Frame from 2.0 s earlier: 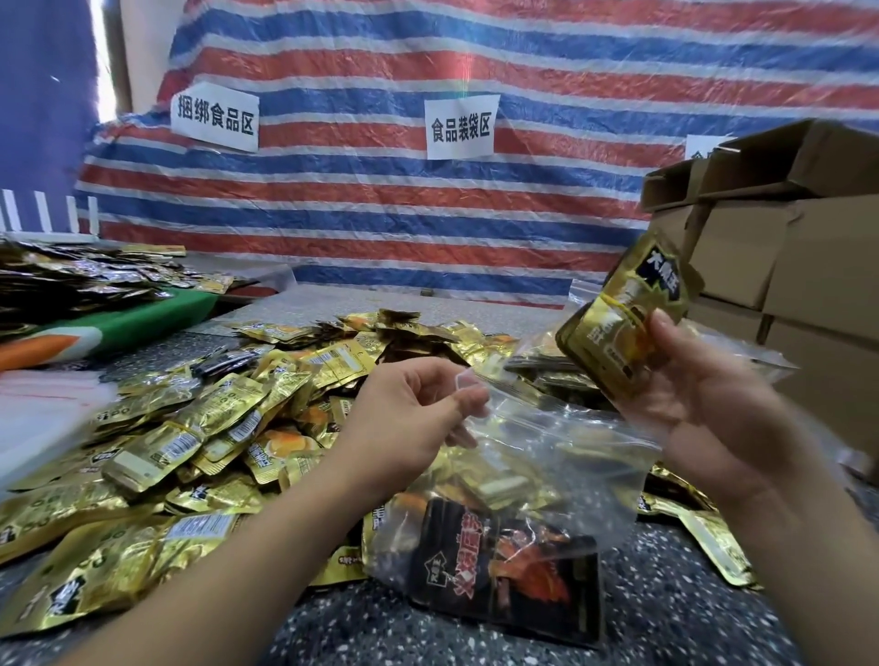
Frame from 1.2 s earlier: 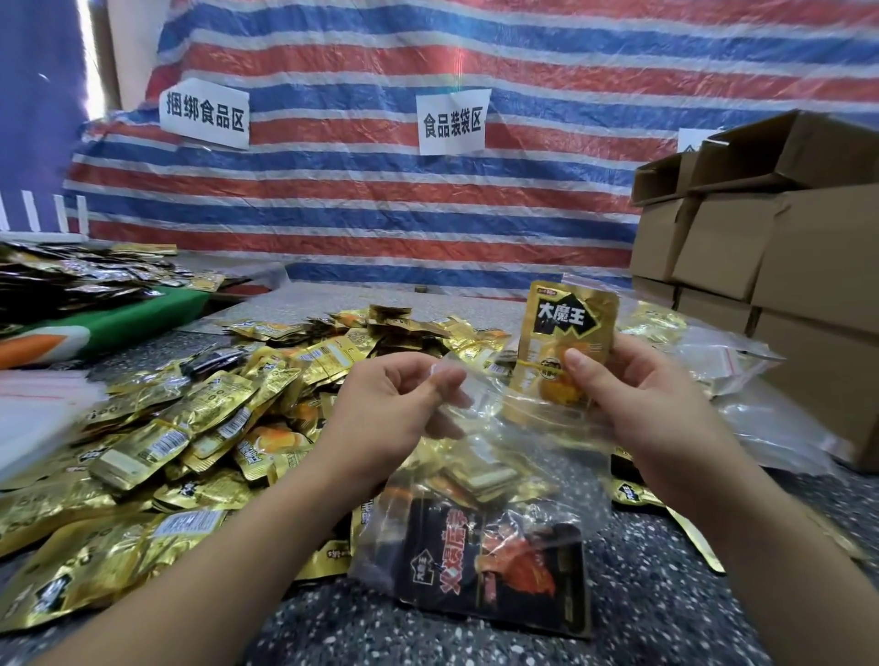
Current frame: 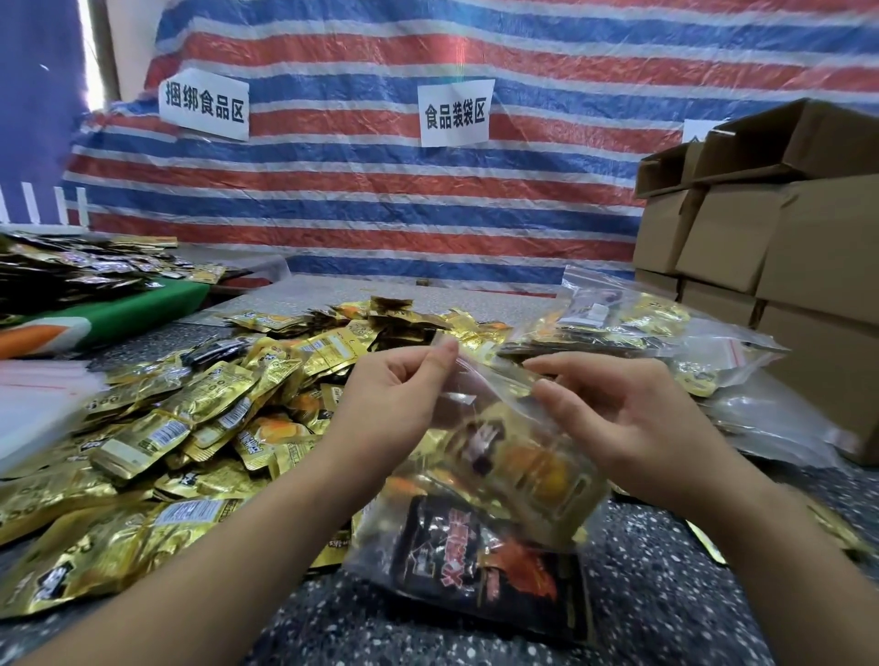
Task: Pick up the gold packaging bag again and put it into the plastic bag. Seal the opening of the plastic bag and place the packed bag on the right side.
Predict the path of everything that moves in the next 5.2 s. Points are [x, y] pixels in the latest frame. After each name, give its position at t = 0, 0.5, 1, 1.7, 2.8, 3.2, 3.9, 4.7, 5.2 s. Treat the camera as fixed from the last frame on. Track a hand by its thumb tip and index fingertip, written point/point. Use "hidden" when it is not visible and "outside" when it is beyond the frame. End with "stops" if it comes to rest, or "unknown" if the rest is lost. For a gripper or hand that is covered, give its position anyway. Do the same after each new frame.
clear zip plastic bag: [481, 494] [502, 474] [485, 481] [506, 486] [508, 497] [508, 500] [504, 502] stops
black snack packet: [488, 566] [517, 553] [491, 570] [509, 575] [505, 581] [506, 582] [503, 582] stops
gold snack packet with black logo: [522, 470] [516, 474] [492, 483] [510, 487] [505, 495] [507, 495] [504, 494] stops
left hand: [453, 338]/[480, 386] [468, 366]/[484, 384] [435, 341]/[461, 368] [435, 346]/[463, 372] [431, 351]/[446, 374] stops
right hand: [530, 394]/[517, 372] [550, 367]/[547, 360] [544, 370]/[553, 362] [551, 329]/[547, 319] [437, 352]/[451, 374] [437, 351]/[451, 373] [430, 351]/[443, 370] stops

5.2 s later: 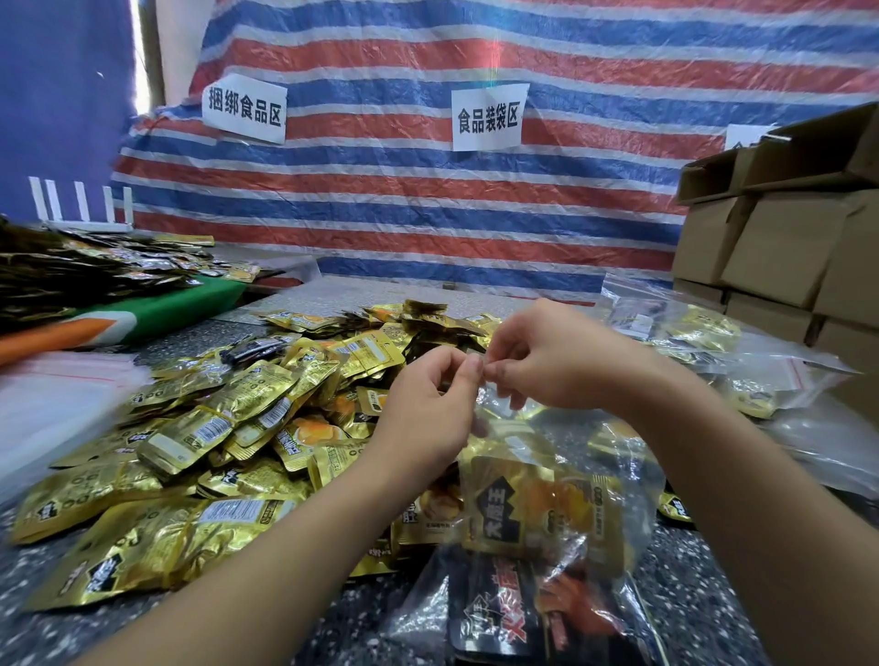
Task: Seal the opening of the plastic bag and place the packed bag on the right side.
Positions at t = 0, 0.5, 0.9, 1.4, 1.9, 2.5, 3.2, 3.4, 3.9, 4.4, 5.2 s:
clear zip plastic bag: [544, 522] [540, 517] [533, 515] [534, 511] [523, 503] [510, 485] [600, 371] [707, 271] [709, 324] [718, 330] [718, 330]
black snack packet: [545, 608] [542, 604] [538, 602] [539, 606] [527, 598] [492, 580] [556, 423] [630, 285] [648, 314] [645, 301] [645, 301]
gold snack packet with black logo: [543, 512] [539, 511] [535, 512] [536, 510] [519, 502] [496, 483] [588, 339] [693, 262] [712, 321] hidden hidden
left hand: [474, 354]/[486, 384] [469, 352]/[479, 387] [474, 356]/[490, 378] [478, 349]/[497, 370] [464, 341]/[478, 373] [431, 326]/[452, 344] [463, 349]/[448, 353] [453, 344]/[450, 354] [462, 363]/[468, 370] [468, 372]/[477, 381] [444, 361]/[438, 392]
right hand: [475, 362]/[483, 380] [481, 366]/[493, 381] [469, 365]/[487, 384] [549, 383]/[569, 407] [619, 407]/[632, 430] [559, 481]/[531, 483] [621, 365]/[586, 367] [711, 259]/[667, 268] [680, 330]/[650, 329] [672, 319]/[646, 330] [541, 396]/[542, 463]

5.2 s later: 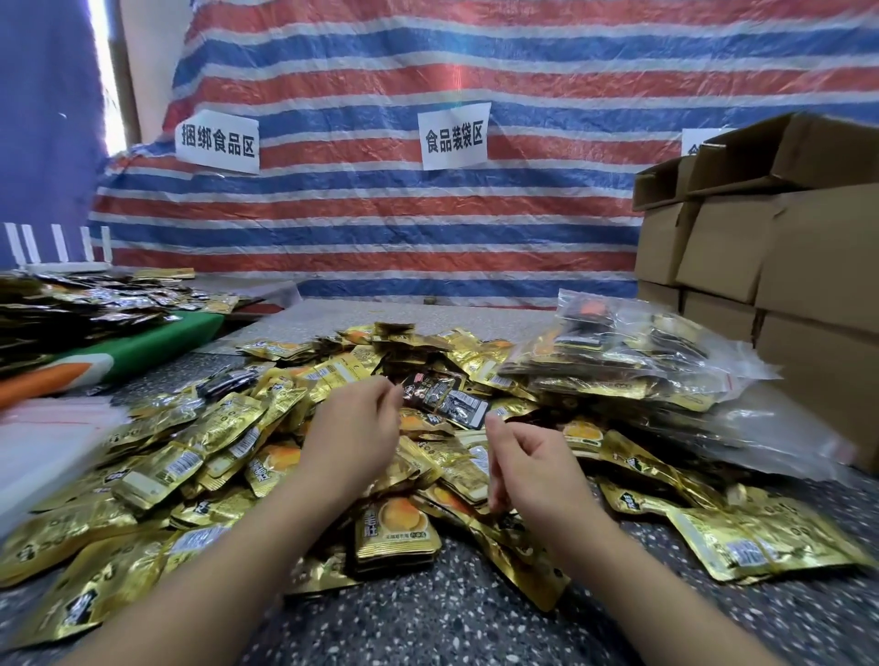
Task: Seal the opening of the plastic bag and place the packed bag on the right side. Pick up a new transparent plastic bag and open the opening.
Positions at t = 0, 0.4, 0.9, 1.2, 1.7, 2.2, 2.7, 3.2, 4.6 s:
clear zip plastic bag: hidden outside outside outside [398, 419] [419, 412] [417, 430] [577, 378] [549, 433]
left hand: [401, 383]/[399, 412] [172, 372]/[165, 381] [56, 469]/[62, 474] [134, 381]/[116, 390] [450, 434]/[468, 422] [489, 468]/[505, 442] [482, 474]/[487, 451] [453, 425]/[457, 417] [475, 470]/[454, 486]
right hand: [489, 410]/[491, 473] [492, 409]/[498, 478] [487, 414]/[494, 478] [490, 411]/[494, 477] [499, 419]/[484, 447] [518, 438]/[506, 449] [501, 426]/[490, 457] [563, 375]/[547, 383] [453, 438]/[458, 460]

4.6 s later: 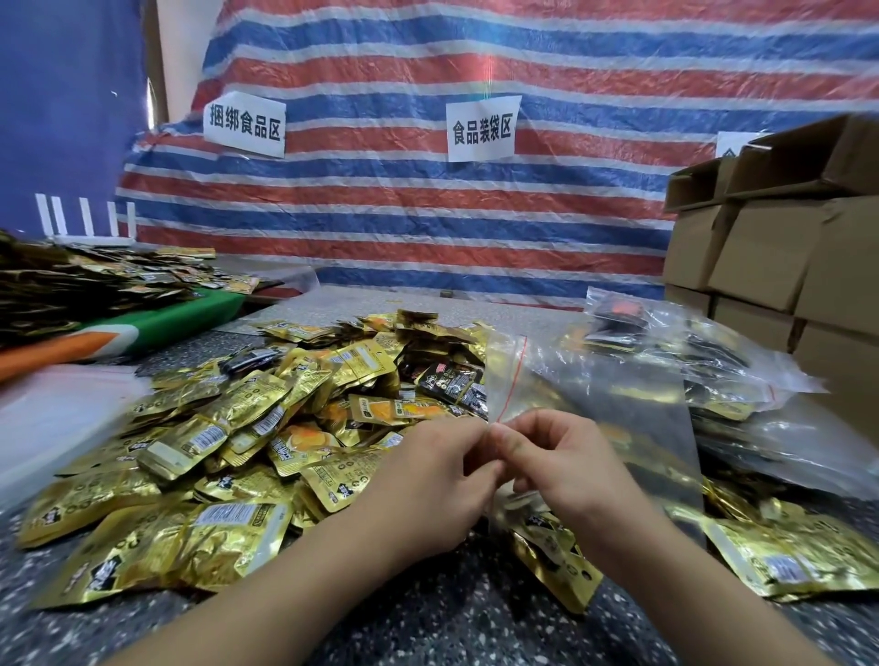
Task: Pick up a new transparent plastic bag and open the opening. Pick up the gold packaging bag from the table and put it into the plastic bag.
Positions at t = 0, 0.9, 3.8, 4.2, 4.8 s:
clear zip plastic bag: [597, 426] [602, 461] hidden [528, 558] [528, 561]
gold snack packet with barcode: [213, 427] [213, 427] hidden [379, 269] [553, 366]
left hand: [505, 461]/[486, 477] [531, 477]/[539, 460] unknown
right hand: [483, 427]/[489, 450] [556, 415]/[556, 450] unknown

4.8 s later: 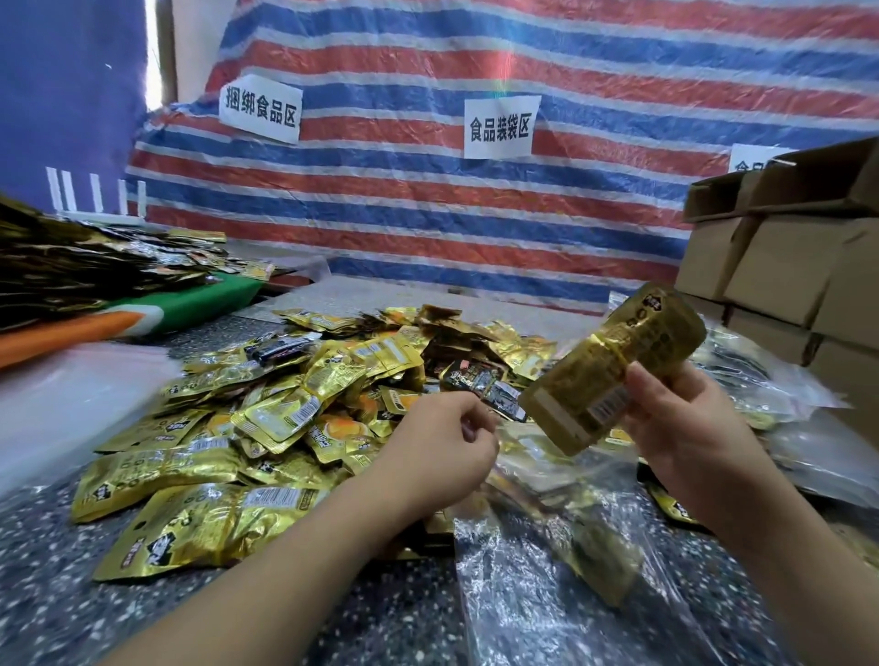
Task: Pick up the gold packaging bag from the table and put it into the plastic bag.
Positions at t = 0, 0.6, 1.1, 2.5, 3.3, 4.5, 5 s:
clear zip plastic bag: [570, 556] [554, 564] [546, 551] [533, 558] [530, 515] hidden hidden
gold snack packet with barcode: [613, 371] [571, 422] [610, 388] [571, 485] [533, 599] hidden hidden
gold snack packet with red lettering: [299, 401] [299, 401] [299, 401] [299, 401] [299, 401] [281, 413] [266, 418]
left hand: [486, 431]/[501, 437] [493, 417]/[504, 432] [532, 433]/[513, 385] [520, 414]/[539, 440] [480, 362]/[506, 402] unknown
right hand: [630, 374]/[606, 355] [567, 435]/[556, 399] [621, 383]/[599, 376] [549, 455]/[536, 413] [611, 384]/[599, 380] [335, 410]/[290, 384] [294, 407]/[296, 403]

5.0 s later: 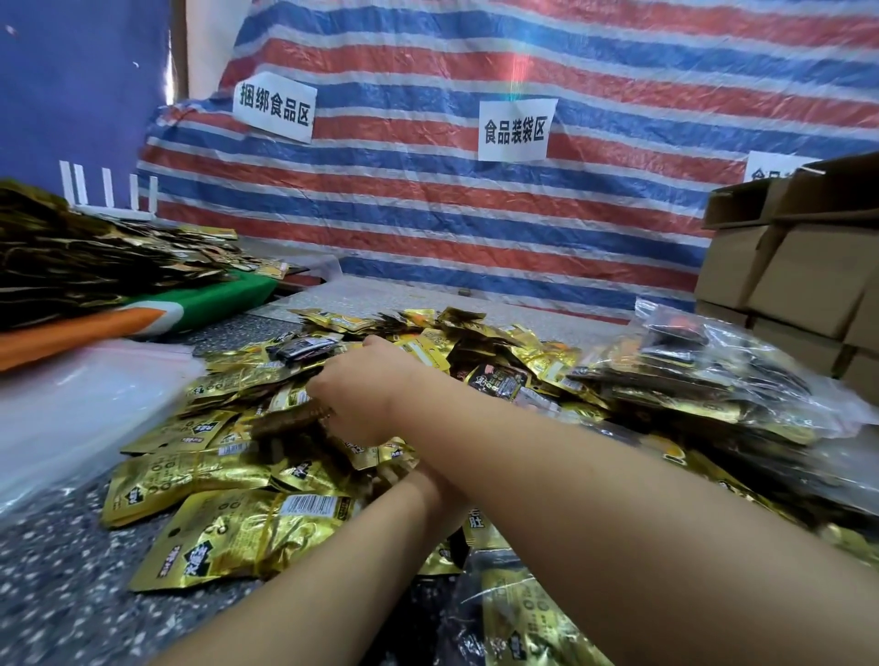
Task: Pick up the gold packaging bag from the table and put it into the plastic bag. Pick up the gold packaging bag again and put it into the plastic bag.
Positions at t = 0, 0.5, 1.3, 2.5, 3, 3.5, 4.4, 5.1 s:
clear zip plastic bag: hidden [561, 554] [574, 558] [569, 559] [571, 552] [576, 549] [581, 548] [583, 554]
gold snack packet with barcode: hidden [579, 617] [584, 633] stops
gold snack packet with red lettering: [295, 419] [401, 248] [692, 367] [619, 425] [650, 457] [644, 464] [659, 469] [657, 490]
right hand: [326, 409]/[327, 404] [398, 270]/[396, 277] [690, 384]/[669, 355] [620, 452]/[600, 414] [653, 472]/[615, 444] [642, 478]/[614, 457] [653, 453]/[615, 438] [632, 466]/[614, 471]

